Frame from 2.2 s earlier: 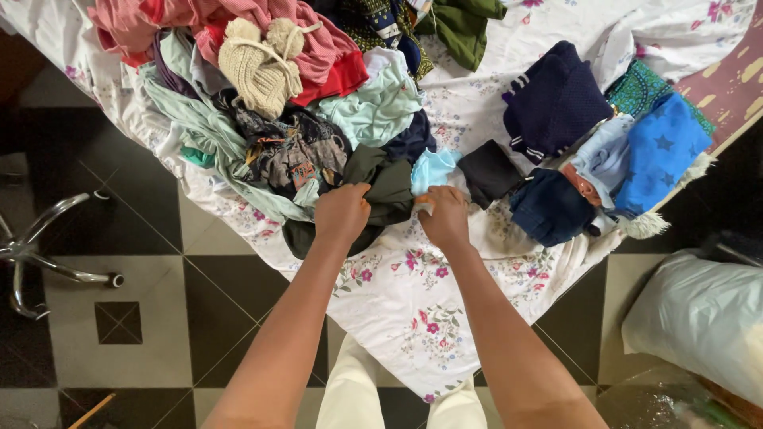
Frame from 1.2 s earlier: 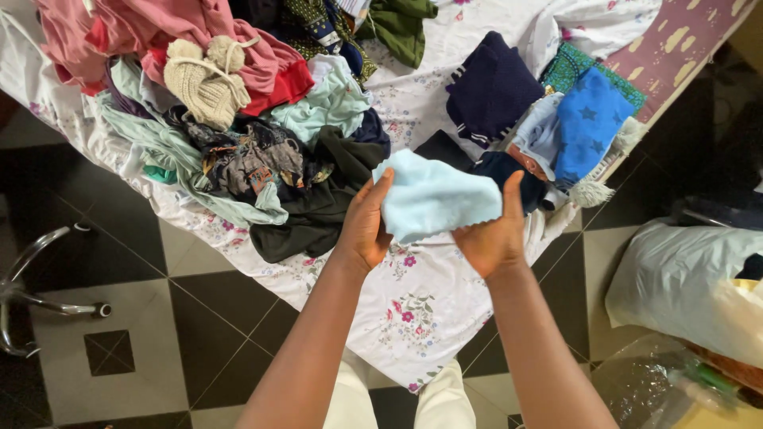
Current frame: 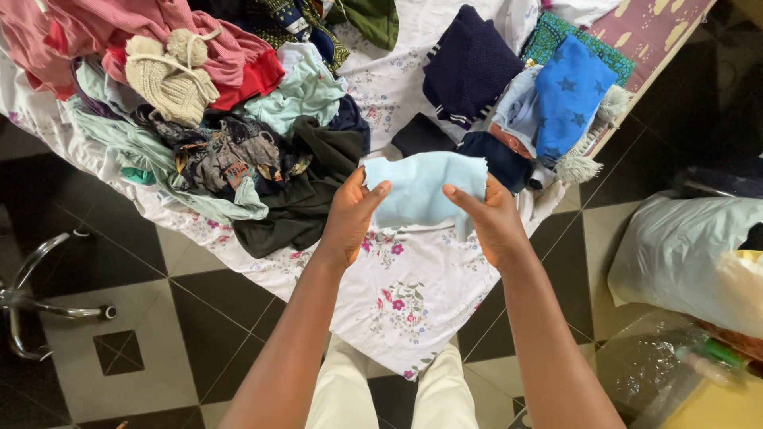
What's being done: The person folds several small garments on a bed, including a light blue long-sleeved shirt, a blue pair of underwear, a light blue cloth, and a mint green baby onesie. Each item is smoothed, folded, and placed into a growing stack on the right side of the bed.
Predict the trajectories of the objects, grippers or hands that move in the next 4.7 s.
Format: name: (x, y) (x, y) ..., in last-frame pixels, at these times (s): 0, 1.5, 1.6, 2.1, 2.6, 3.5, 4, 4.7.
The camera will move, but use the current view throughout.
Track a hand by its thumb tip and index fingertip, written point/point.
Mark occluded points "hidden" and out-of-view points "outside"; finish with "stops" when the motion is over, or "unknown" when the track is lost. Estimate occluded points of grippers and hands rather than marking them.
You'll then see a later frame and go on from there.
small light blue cloth: (423, 188) (384, 187) (370, 179) (390, 185) (414, 184) (438, 206) (495, 213) (580, 137)
left hand: (388, 185)/(390, 163) (347, 151)/(373, 153) (322, 147)/(345, 142) (354, 151)/(374, 156) (403, 205)/(403, 157) (430, 187)/(431, 197) (481, 205)/(480, 202) (499, 244)/(495, 234)
right hand: (448, 190)/(450, 173) (399, 215)/(398, 192) (401, 214)/(396, 208) (410, 187)/(422, 158) (425, 201)/(434, 163) (454, 200)/(445, 201) (565, 217)/(514, 206) (593, 132)/(594, 126)

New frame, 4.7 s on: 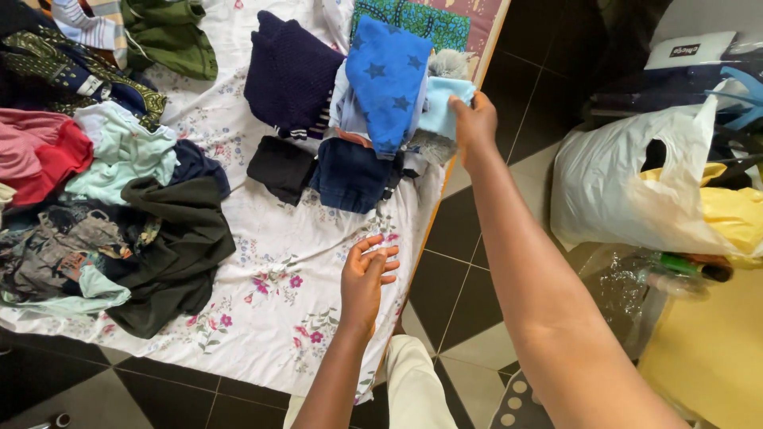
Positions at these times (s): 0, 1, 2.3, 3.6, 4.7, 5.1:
mint green baby onesie: (123, 155) (123, 155) (123, 155) (252, 221) (290, 243) (256, 334)
dark olive garment: (176, 253) (176, 253) (182, 276) stops
left hand: (381, 253)/(381, 239) (357, 257)/(360, 245) (200, 287)/(205, 275) (119, 251)/(127, 240) (272, 299)/(271, 289) (201, 338)/(225, 327)
right hand: (451, 98)/(455, 90) (405, 184)/(410, 149) (195, 190)/(214, 157) (240, 275)/(257, 209) (306, 269)/(308, 245) (288, 318)/(300, 299)

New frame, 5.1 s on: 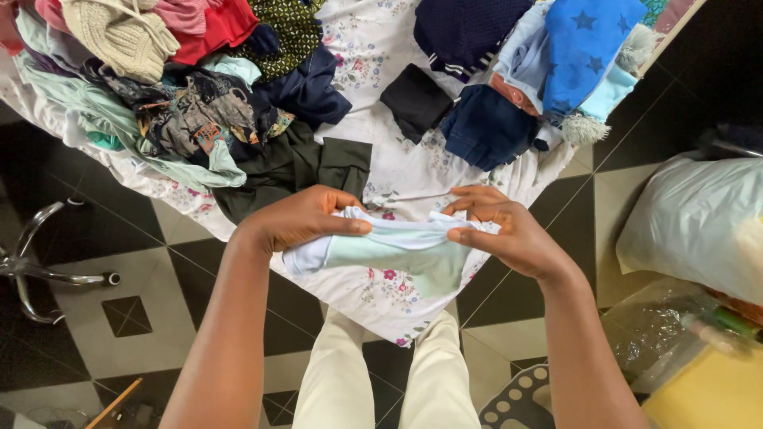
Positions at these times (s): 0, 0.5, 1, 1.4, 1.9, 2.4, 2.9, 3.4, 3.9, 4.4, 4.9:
mint green baby onesie: (399, 248) (405, 189) (390, 186) (411, 201) (417, 200) (402, 227) (391, 211) (392, 222) (402, 227) (398, 231) (398, 219)
left hand: (364, 232)/(373, 231) (380, 163)/(381, 154) (391, 206)/(397, 204) (365, 197)/(374, 193) (451, 220)/(446, 216) (373, 187)/(386, 198) (385, 212)/(390, 228) (359, 212)/(369, 210) (361, 211)/(377, 204) (374, 205)/(388, 214) (396, 214)/(406, 218)
right hand: (455, 239)/(454, 228) (453, 170)/(453, 161) (407, 174)/(413, 162) (446, 187)/(442, 184) (431, 218)/(417, 214) (420, 220)/(403, 210) (424, 209)/(418, 210) (416, 216)/(415, 223) (435, 212)/(436, 218) (429, 214)/(421, 222) (421, 220)/(419, 223)

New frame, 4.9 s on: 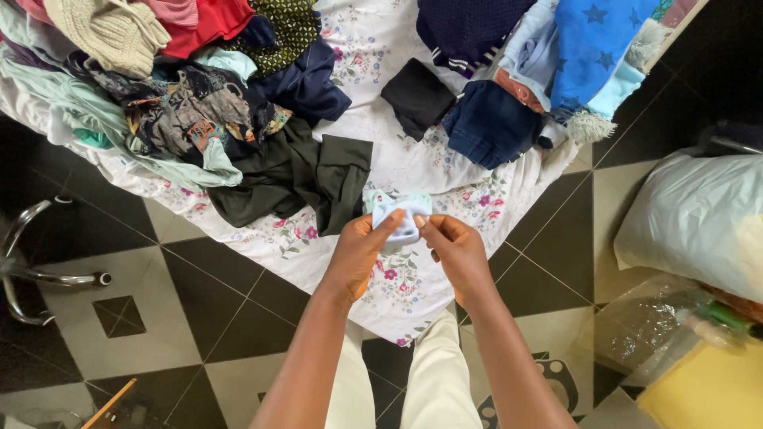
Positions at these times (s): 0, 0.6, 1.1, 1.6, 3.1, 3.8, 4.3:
left hand: (397, 215)/(408, 218) (373, 203)/(399, 208) (369, 207)/(378, 205) (369, 231)/(343, 209) (379, 207)/(396, 201) (379, 207)/(387, 215) (379, 254)/(390, 269)
right hand: (423, 220)/(421, 223) (432, 209)/(432, 212) (418, 246)/(418, 237) (463, 256)/(457, 247) (425, 227)/(419, 223) (432, 241)/(441, 232) (415, 274)/(425, 251)

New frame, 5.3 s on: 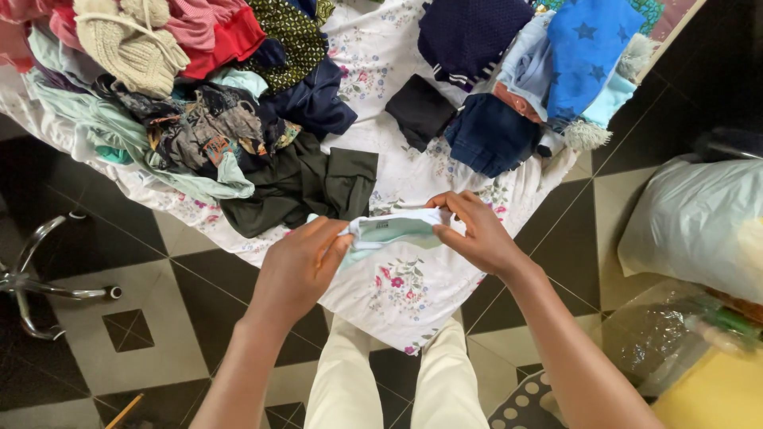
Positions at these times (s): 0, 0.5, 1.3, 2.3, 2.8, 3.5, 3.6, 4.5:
mint green baby onesie: (393, 232) (392, 226) (405, 225) (422, 236) (424, 192) (429, 199) (438, 185) (430, 191)
left hand: (349, 240)/(349, 228) (330, 220)/(346, 193) (357, 240)/(353, 225) (373, 210)/(367, 216) (376, 143)/(360, 166) (383, 190)/(372, 202) (388, 162)/(385, 181) (418, 196)/(431, 202)
right hand: (443, 235)/(431, 209) (454, 238)/(461, 233) (464, 233)/(468, 227) (475, 223)/(475, 224) (494, 150)/(484, 159) (491, 199)/(483, 199) (496, 170)/(490, 178) (443, 217)/(467, 168)

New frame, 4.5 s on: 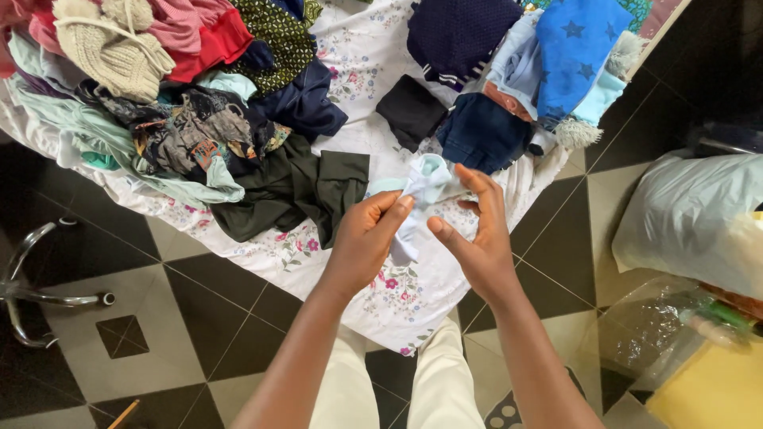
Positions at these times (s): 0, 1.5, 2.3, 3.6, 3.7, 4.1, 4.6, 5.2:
mint green baby onesie: (420, 197) (434, 240) (443, 238) (440, 229) (422, 228) (420, 230) (400, 314) (407, 202)
left hand: (407, 202)/(422, 207) (410, 275)/(397, 223) (427, 259)/(427, 229) (388, 220)/(409, 201) (380, 218)/(396, 200) (375, 192)/(378, 171) (364, 271)/(371, 261) (377, 163)/(376, 144)
right hand: (433, 223)/(457, 173) (471, 244)/(469, 231) (469, 241)/(474, 235) (457, 268)/(462, 216) (449, 274)/(457, 258) (448, 238)/(445, 203) (425, 298)/(418, 290) (441, 175)/(450, 168)

